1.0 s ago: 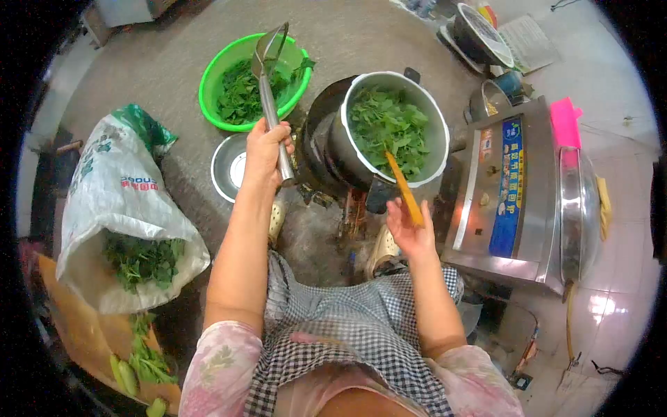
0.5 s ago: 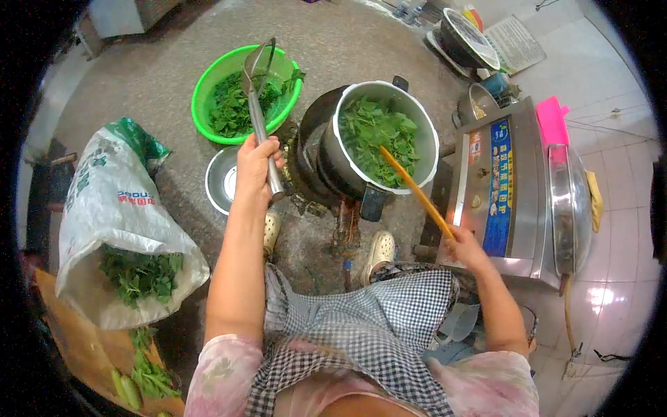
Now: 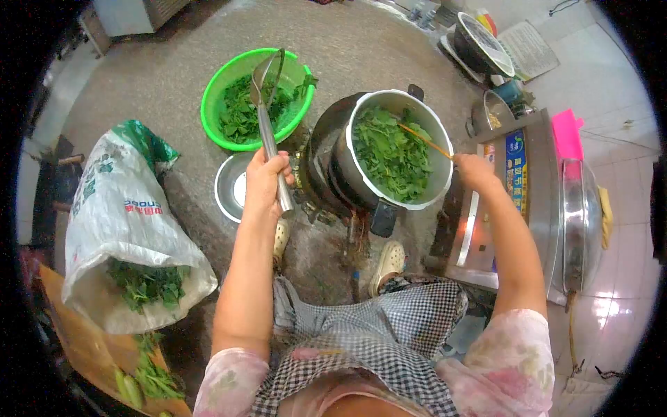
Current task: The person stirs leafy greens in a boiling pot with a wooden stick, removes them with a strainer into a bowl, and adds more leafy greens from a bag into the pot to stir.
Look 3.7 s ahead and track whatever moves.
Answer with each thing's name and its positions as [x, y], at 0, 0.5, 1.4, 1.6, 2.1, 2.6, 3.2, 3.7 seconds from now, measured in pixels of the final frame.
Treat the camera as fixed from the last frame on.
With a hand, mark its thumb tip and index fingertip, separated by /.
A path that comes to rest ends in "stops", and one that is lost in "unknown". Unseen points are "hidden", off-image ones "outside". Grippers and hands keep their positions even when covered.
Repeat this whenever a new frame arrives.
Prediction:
metal mesh strainer: [266, 123] [273, 123] [277, 129] [277, 129] [274, 127] [259, 134] [256, 134] [264, 145]
wooden stirring stick: [427, 142] [430, 153] [433, 176] [433, 176] [435, 160] [416, 171] [417, 199] [425, 211]
left hand: [285, 158]/[282, 151] [293, 158]/[288, 151] [297, 163]/[293, 156] [298, 163]/[293, 157] [297, 162]/[291, 157] [290, 154]/[283, 149] [270, 149]/[276, 146] [280, 167]/[287, 173]
right hand: [465, 170]/[459, 164] [365, 114]/[370, 125] [475, 265]/[478, 254] [470, 235]/[481, 215] [458, 179]/[455, 176] [461, 182]/[463, 178] [471, 213]/[473, 210] [479, 241]/[477, 232]

